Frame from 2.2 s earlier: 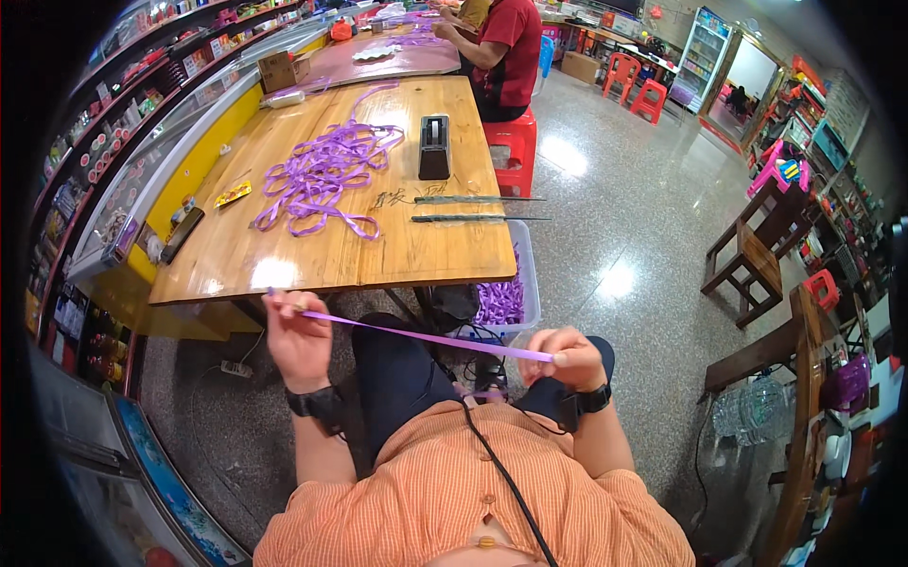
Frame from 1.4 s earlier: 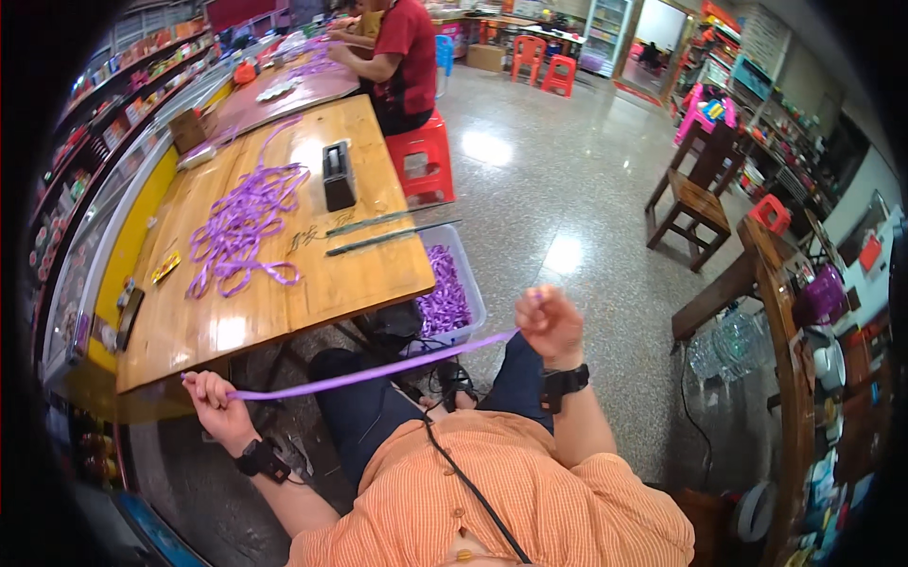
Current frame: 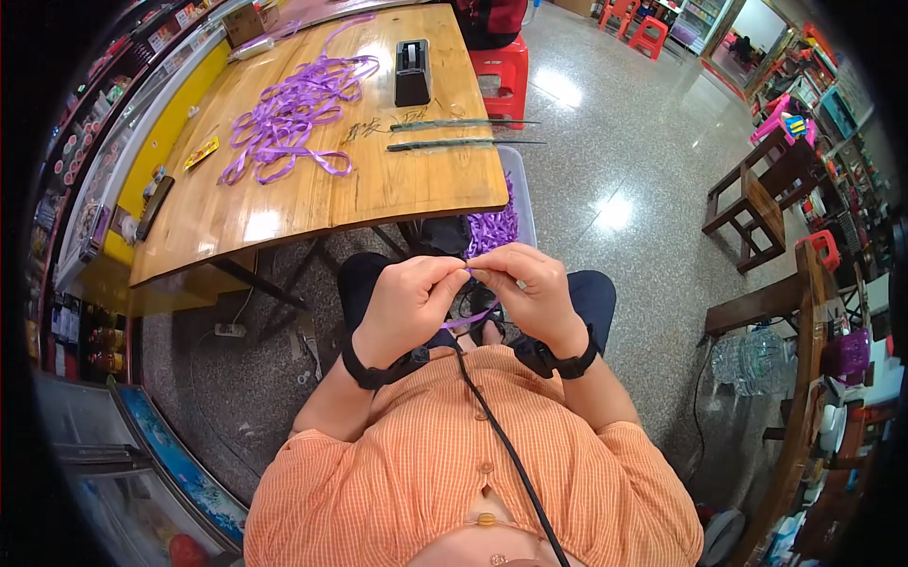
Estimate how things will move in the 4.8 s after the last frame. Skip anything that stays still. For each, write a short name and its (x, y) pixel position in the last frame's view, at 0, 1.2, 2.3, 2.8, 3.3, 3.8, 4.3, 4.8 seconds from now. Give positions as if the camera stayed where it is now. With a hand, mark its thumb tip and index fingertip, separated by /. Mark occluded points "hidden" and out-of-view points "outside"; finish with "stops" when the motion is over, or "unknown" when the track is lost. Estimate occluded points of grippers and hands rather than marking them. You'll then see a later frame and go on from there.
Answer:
purple ribbon: (471, 315) (505, 274) (523, 251) (524, 267) (522, 264) (545, 234) (538, 135) (528, 190)
left hand: (463, 275)/(462, 265) (426, 477)/(410, 472) (698, 343)/(728, 338) (780, 385)/(776, 422) outside (691, 503)/(626, 555) (613, 352)/(611, 327) (522, 144)/(529, 127)
right hand: (480, 275)/(478, 263) (519, 244)/(508, 235) (535, 235)/(526, 229) (528, 247)/(518, 240) (530, 249)/(520, 241) (567, 201)/(561, 192) (542, 120)/(537, 109) (507, 149)/(500, 146)

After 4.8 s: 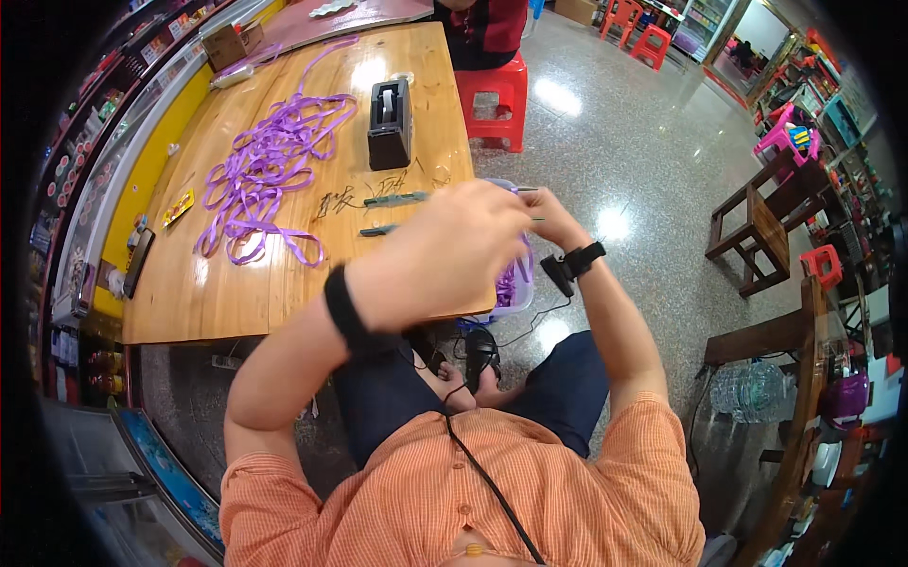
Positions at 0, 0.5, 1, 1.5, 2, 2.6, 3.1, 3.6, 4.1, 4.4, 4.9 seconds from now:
purple ribbon: (524, 258) (500, 213) (494, 248) (486, 293) (495, 299) (498, 292) (499, 292) (501, 292) (509, 303) stops
left hand: (512, 252)/(522, 227) (491, 206)/(499, 186) (490, 199)/(499, 186) (512, 289)/(521, 271) (491, 353)/(496, 346) (498, 355)/(490, 354) (503, 364)/(494, 365) (512, 363)/(503, 363) (511, 404)/(502, 401) (515, 409)/(511, 402) (516, 404)/(513, 403)
right hand: (501, 212)/(494, 205) (493, 224)/(483, 222) (488, 289)/(485, 301) (477, 348)/(472, 357) (491, 378)/(483, 390) (514, 346)/(505, 355) (500, 236)/(487, 239) (495, 206)/(487, 206) (500, 228)/(495, 232) (496, 221)/(491, 224) (498, 221)/(491, 222)

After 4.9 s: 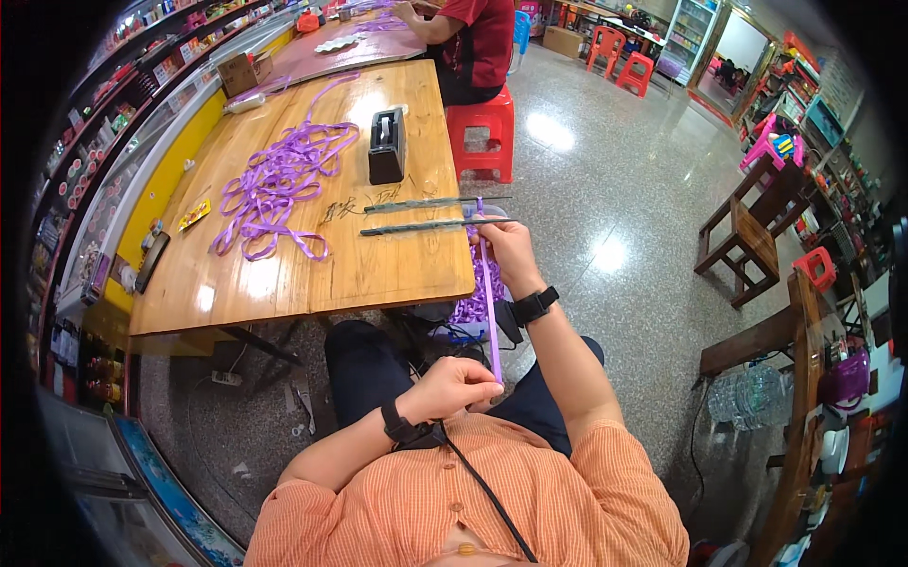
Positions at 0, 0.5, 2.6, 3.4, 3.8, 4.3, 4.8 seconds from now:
purple ribbon: (490, 295) (490, 292) (484, 170) (479, 226) (480, 228) (481, 254) (484, 248)
left hand: (498, 388)/(496, 389) (499, 387)/(497, 391) (462, 179)/(471, 149) (477, 201)/(476, 201) stops
right hand: (479, 228)/(473, 229) (477, 220)/(472, 224) (498, 152)/(486, 139) (476, 243)/(478, 251) (476, 250)/(477, 242) (482, 306)/(486, 312) (494, 300)/(486, 289)

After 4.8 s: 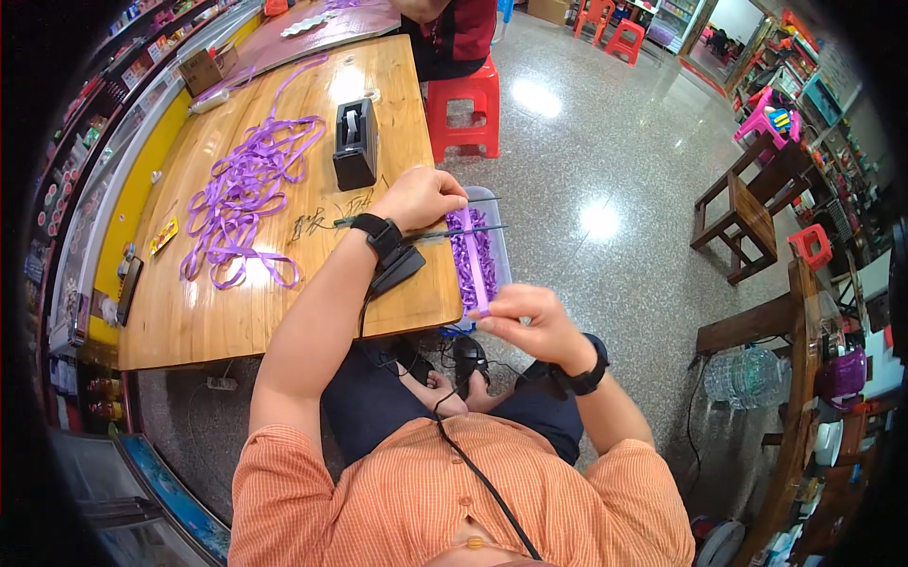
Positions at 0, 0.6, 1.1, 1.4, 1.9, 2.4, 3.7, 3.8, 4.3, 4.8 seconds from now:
purple ribbon: (472, 261) (468, 195) (467, 198) (471, 217) (469, 221) (465, 218) (478, 224) (480, 223) hidden hidden
piece of clear tape: hidden hidden hidden hidden hidden hidden hidden hidden (355, 157) (369, 174)
left hand: (464, 203)/(460, 200) (451, 180)/(446, 181) (460, 192)/(459, 190) (466, 203)/(466, 199) (464, 202)/(465, 198) (460, 194)/(457, 194) (477, 233)/(480, 246) (477, 234)/(480, 245) (479, 244)/(479, 264) (476, 234)/(480, 256)
right hand: (486, 326)/(477, 314) (462, 170)/(461, 159) (462, 181)/(462, 175) (481, 188)/(473, 187) (468, 234)/(459, 232) (466, 241)/(461, 248) (360, 136)/(373, 142) (359, 137)/(370, 142) (355, 149)/(359, 158) (378, 167)/(386, 176)

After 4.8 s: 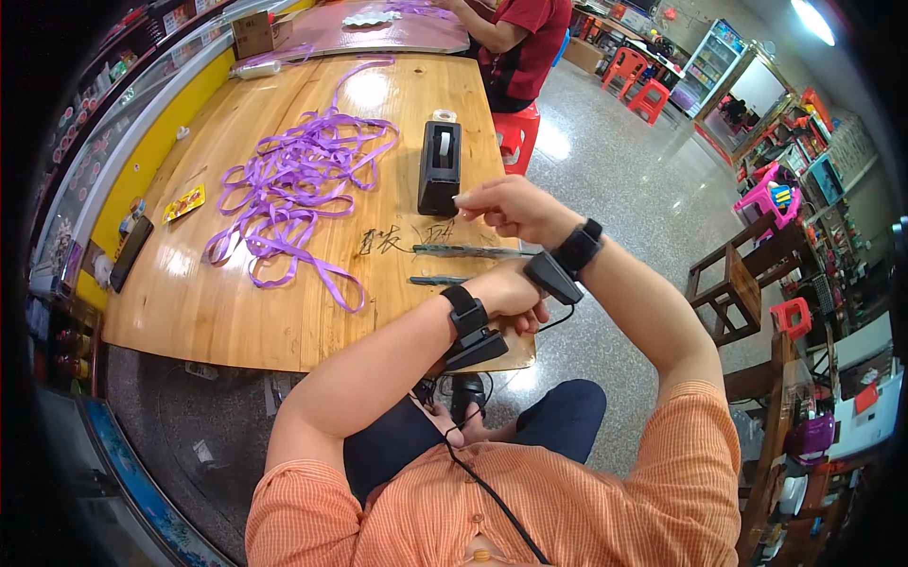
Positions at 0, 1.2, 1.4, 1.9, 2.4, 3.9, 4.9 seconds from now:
piece of clear tape: (455, 204) (533, 266) (538, 266) hidden hidden hidden hidden
left hand: (549, 287)/(547, 307) (546, 293)/(536, 301) (547, 292)/(537, 302) (547, 293)/(538, 301) (542, 291)/(533, 302) (546, 292)/(541, 301) (514, 191)/(520, 191)
right hand: (468, 199)/(473, 211) (541, 266)/(557, 251) (543, 266)/(552, 250) (537, 269)/(527, 265) (559, 266)/(540, 263) (542, 268)/(522, 265) (545, 285)/(551, 277)

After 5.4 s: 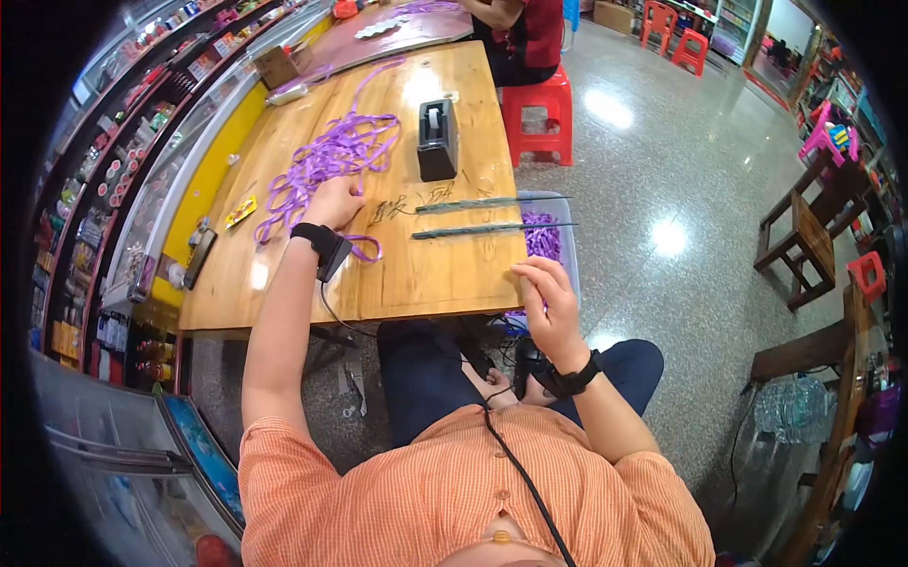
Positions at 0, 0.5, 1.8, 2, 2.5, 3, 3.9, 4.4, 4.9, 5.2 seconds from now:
purple ribbon: hidden (390, 145) (527, 277) (570, 282) (588, 265) (590, 242) (536, 213) (536, 257) (538, 286) (532, 279)
left hand: (360, 201)/(352, 199) (337, 94)/(362, 89) (487, 235)/(498, 226) (526, 293)/(539, 267) (578, 276)/(573, 275) (556, 248)/(558, 235) (525, 216)/(536, 197) (523, 209)/(534, 194) (541, 297)/(552, 280) (532, 345)/(528, 339)
right hand: (527, 283)/(520, 272) (526, 279)/(517, 271) (584, 289)/(576, 277) (591, 274)/(585, 266) (596, 278)/(595, 257) (596, 226)/(587, 207) (533, 229)/(520, 223) (532, 316)/(528, 324) (533, 352)/(527, 362) (528, 360)/(522, 370)

